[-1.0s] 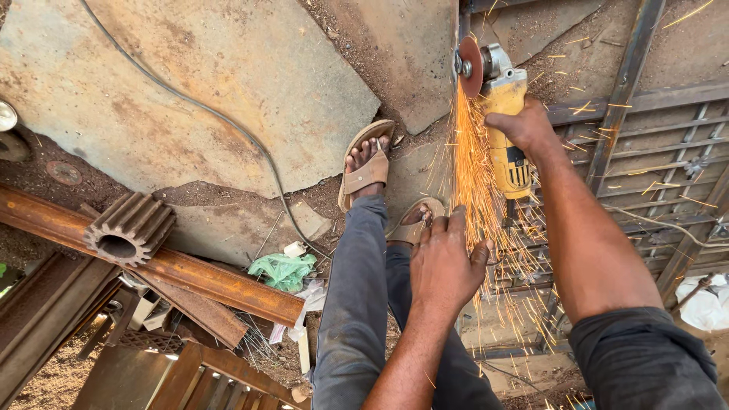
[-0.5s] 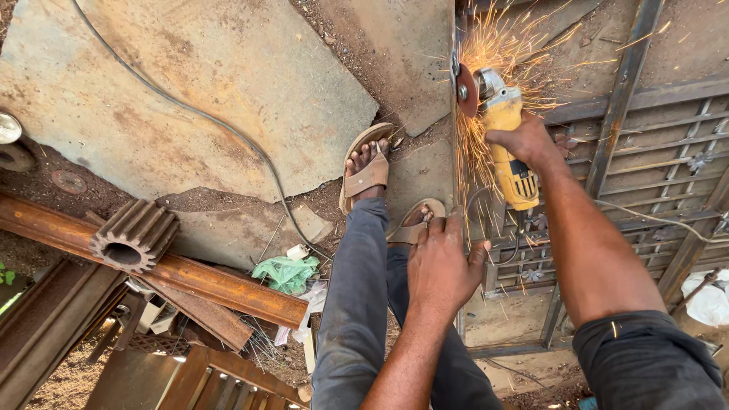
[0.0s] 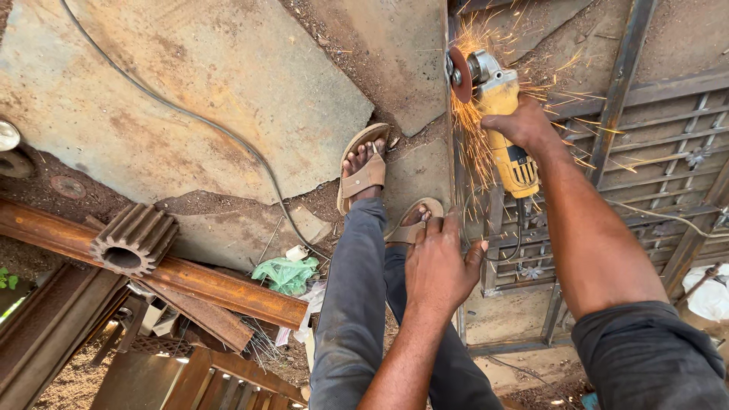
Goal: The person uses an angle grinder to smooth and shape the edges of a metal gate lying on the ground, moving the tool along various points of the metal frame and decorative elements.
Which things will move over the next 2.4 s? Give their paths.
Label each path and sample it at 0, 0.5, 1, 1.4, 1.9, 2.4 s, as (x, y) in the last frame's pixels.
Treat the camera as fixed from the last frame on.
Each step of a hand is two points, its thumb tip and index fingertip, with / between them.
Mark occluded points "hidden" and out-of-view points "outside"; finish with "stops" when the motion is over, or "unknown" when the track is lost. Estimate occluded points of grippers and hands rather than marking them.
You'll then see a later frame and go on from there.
yellow angle grinder: (502, 125) (502, 131) (498, 146) (474, 225) (501, 365) outside
left hand: (483, 247)/(452, 209) (483, 248)/(451, 209) (467, 246)/(437, 207) (464, 303)/(436, 253) outside outside
right hand: (485, 125)/(493, 115) (484, 127)/(495, 112) (481, 144)/(487, 134) (468, 220)/(463, 214) (528, 385)/(488, 343) outside

